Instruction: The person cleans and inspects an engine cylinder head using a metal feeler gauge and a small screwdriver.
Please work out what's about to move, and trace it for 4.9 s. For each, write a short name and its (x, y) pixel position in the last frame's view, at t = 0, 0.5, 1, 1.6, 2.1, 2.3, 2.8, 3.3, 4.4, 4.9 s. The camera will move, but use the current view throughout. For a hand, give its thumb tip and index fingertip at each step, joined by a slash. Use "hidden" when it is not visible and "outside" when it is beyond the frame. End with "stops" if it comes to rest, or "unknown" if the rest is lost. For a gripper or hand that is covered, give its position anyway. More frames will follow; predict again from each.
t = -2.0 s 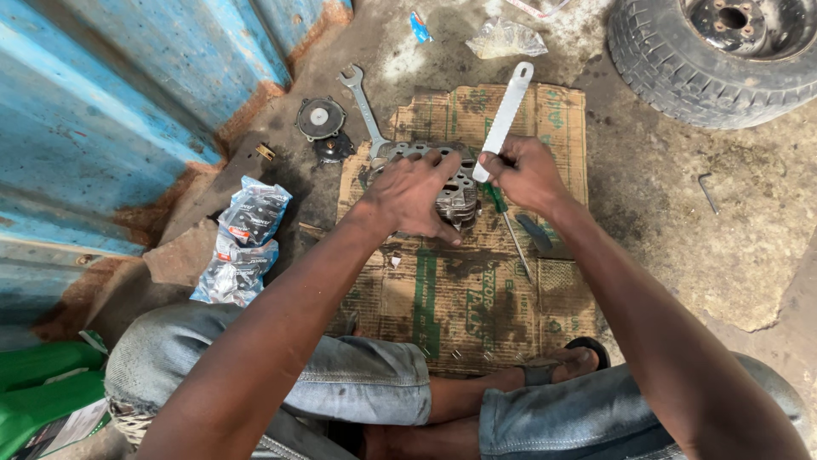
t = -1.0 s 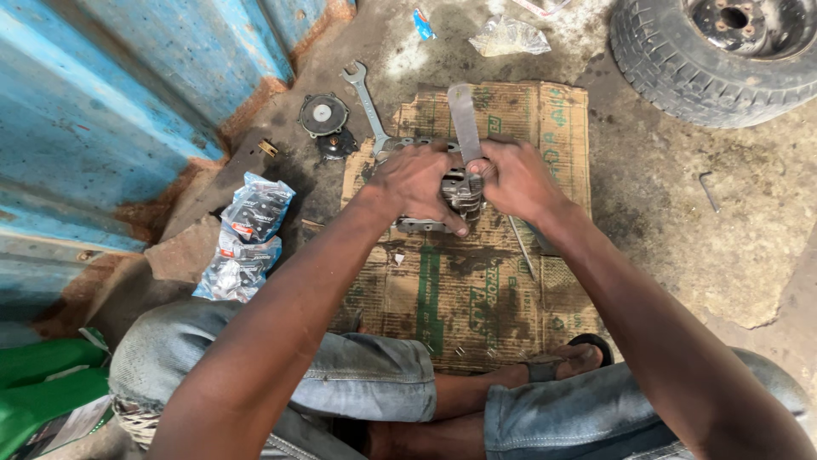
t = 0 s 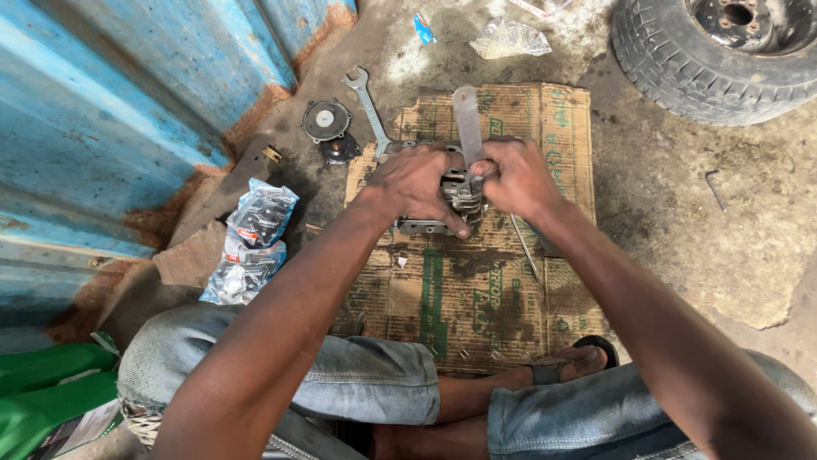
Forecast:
flat steel blade (feeler gauge): (470, 134) (476, 124) (499, 114) (506, 148) (506, 168) (501, 159) (506, 150) (515, 119) (480, 121) (482, 132)
left hand: (456, 243)/(461, 169) (460, 239)/(459, 169) (462, 232)/(461, 166) (465, 207)/(454, 141) (461, 206)/(455, 142) (463, 205)/(457, 140) (461, 206)/(454, 145) (462, 205)/(448, 148) (464, 204)/(425, 175) (469, 199)/(434, 166)
right hand: (488, 165)/(481, 167) (485, 162)/(478, 160) (492, 157)/(487, 155) (483, 171)/(478, 166) (484, 165)/(477, 163) (478, 167)/(473, 163) (485, 167)/(469, 168) (477, 158)/(477, 155) (479, 148)/(470, 148) (478, 159)/(472, 161)

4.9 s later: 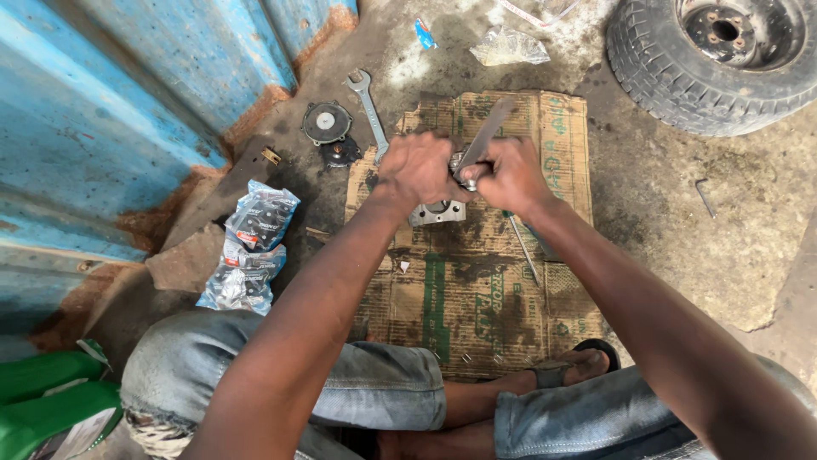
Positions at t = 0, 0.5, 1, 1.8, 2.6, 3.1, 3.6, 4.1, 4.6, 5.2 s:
flat steel blade (feeler gauge): (484, 135) (489, 131) (517, 126) (507, 167) (494, 156) (506, 159) (514, 149) (504, 163) (509, 169) (506, 154)
left hand: (471, 201)/(436, 168) (471, 203)/(437, 169) (471, 207)/(449, 157) (468, 204)/(454, 150) (465, 204)/(448, 156) (464, 208)/(431, 177) (464, 208)/(447, 158) (468, 209)/(445, 162) (466, 210)/(459, 152) (467, 208)/(443, 161)
right hand: (479, 162)/(473, 164) (479, 163)/(470, 162) (490, 149)/(485, 151) (494, 159)/(478, 159) (484, 158)/(474, 161) (485, 163)/(485, 159) (476, 162)/(473, 160) (481, 167)/(476, 166) (480, 170)/(475, 167) (501, 170)/(483, 167)

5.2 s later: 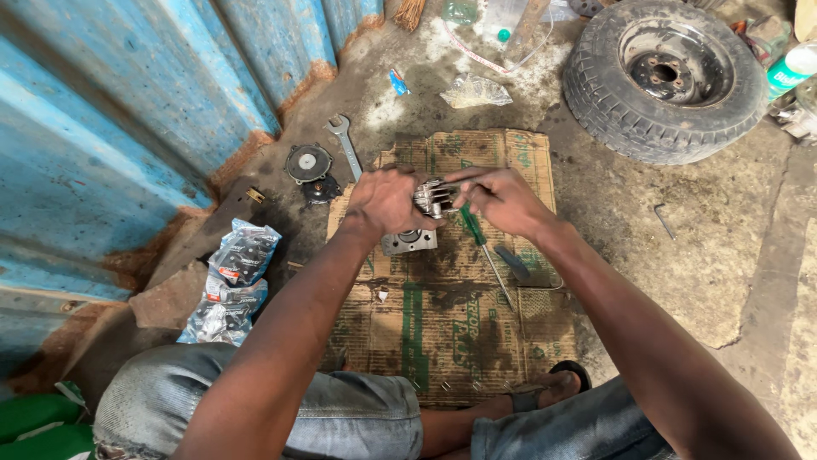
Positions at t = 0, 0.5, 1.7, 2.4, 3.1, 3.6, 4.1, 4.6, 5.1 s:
flat steel blade (feeler gauge): (475, 180) (467, 211) (476, 199) (472, 194) (468, 193) (462, 179) (497, 176) (497, 178) (490, 180)
left hand: (441, 232)/(418, 189) (442, 233)/(421, 185) (434, 232)/(418, 186) (441, 232)/(422, 182) (438, 234)/(421, 182) (440, 232)/(410, 198) (434, 239)/(401, 214) (435, 243)/(418, 191) (435, 241)/(400, 211)
right hand: (471, 195)/(455, 192) (465, 195)/(457, 181) (452, 205)/(455, 202) (455, 205)/(456, 200) (446, 200)/(448, 200) (448, 195)/(451, 190) (469, 194)/(454, 175) (465, 197)/(455, 182) (461, 200)/(450, 185)

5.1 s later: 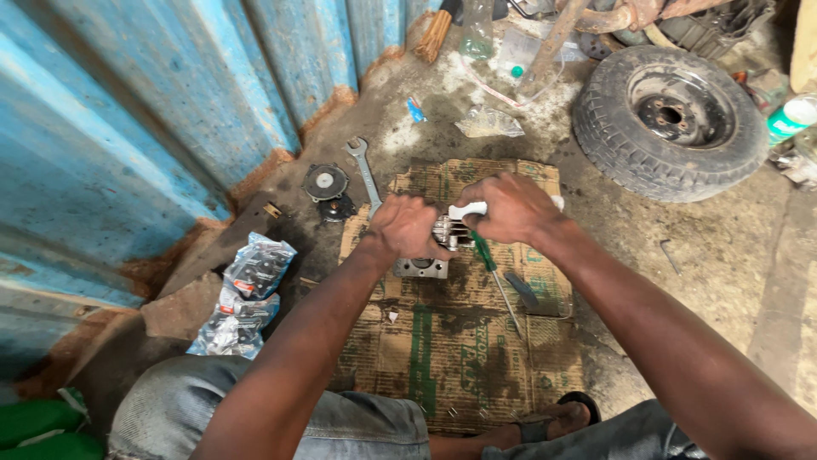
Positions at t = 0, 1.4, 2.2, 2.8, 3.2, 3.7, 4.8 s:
flat steel blade (feeler gauge): (506, 206) (513, 201) (501, 201) (500, 202) (490, 208) (482, 213) (476, 212)
right hand: (476, 223)/(466, 208) (481, 218)/(469, 203) (473, 218)/(459, 199) (474, 220)/(460, 203) (469, 212)/(458, 207) (470, 219)/(453, 213) (458, 213)/(453, 210)

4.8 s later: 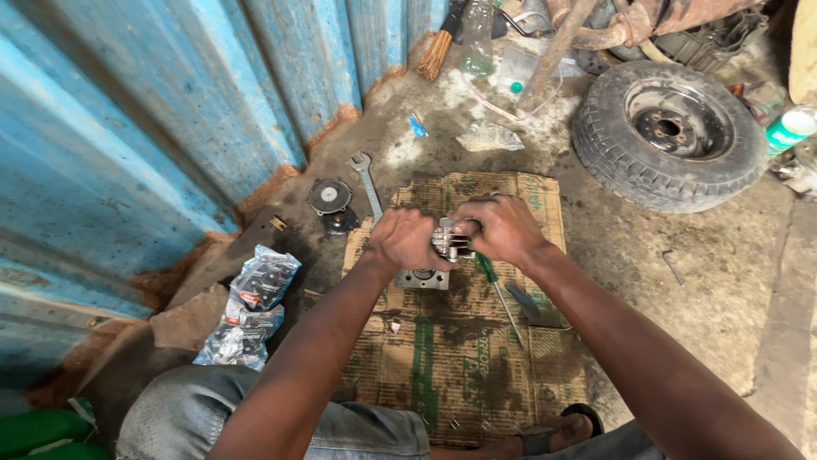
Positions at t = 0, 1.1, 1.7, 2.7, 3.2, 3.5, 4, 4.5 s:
flat steel blade (feeler gauge): (479, 224) (512, 214) (515, 218) (510, 212) (511, 210) (505, 212) (521, 205) (515, 220)
right hand: (461, 224)/(456, 222) (475, 222)/(468, 217) (478, 228)/(473, 219) (476, 223)/(470, 216) (477, 222)/(469, 215) (470, 223)/(466, 217) (479, 214)/(472, 212) (477, 224)/(473, 219)

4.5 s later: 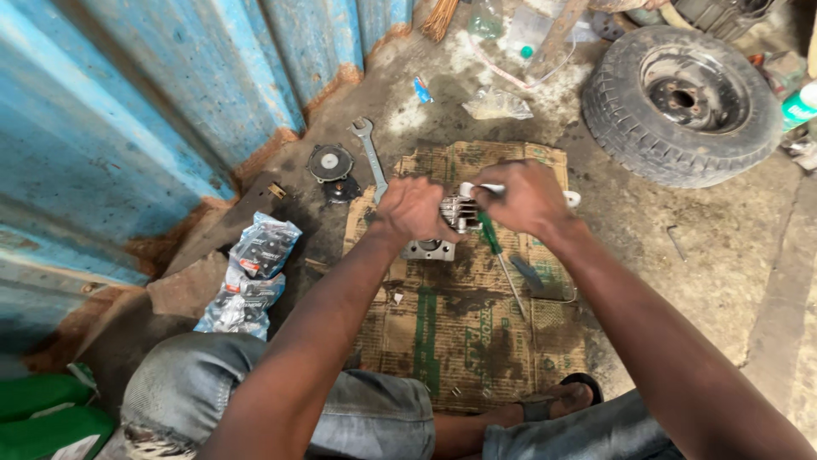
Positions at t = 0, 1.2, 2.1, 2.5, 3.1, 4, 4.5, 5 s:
flat steel blade (feeler gauge): (518, 193) (484, 208) (482, 209) (480, 210) (470, 210) (526, 264) (525, 261) (516, 212)
left hand: (459, 242)/(421, 213) (459, 246)/(456, 189) (460, 242)/(453, 198) (459, 243)/(456, 190) (461, 242)/(453, 194) (458, 242)/(447, 184) (461, 243)/(449, 182) (469, 231)/(414, 220)
right hand: (480, 196)/(476, 191) (471, 204)/(471, 195) (470, 206)/(473, 199) (469, 205)/(471, 197) (459, 204)/(468, 200) (521, 274)/(524, 259) (525, 271)/(526, 249) (510, 225)/(513, 211)

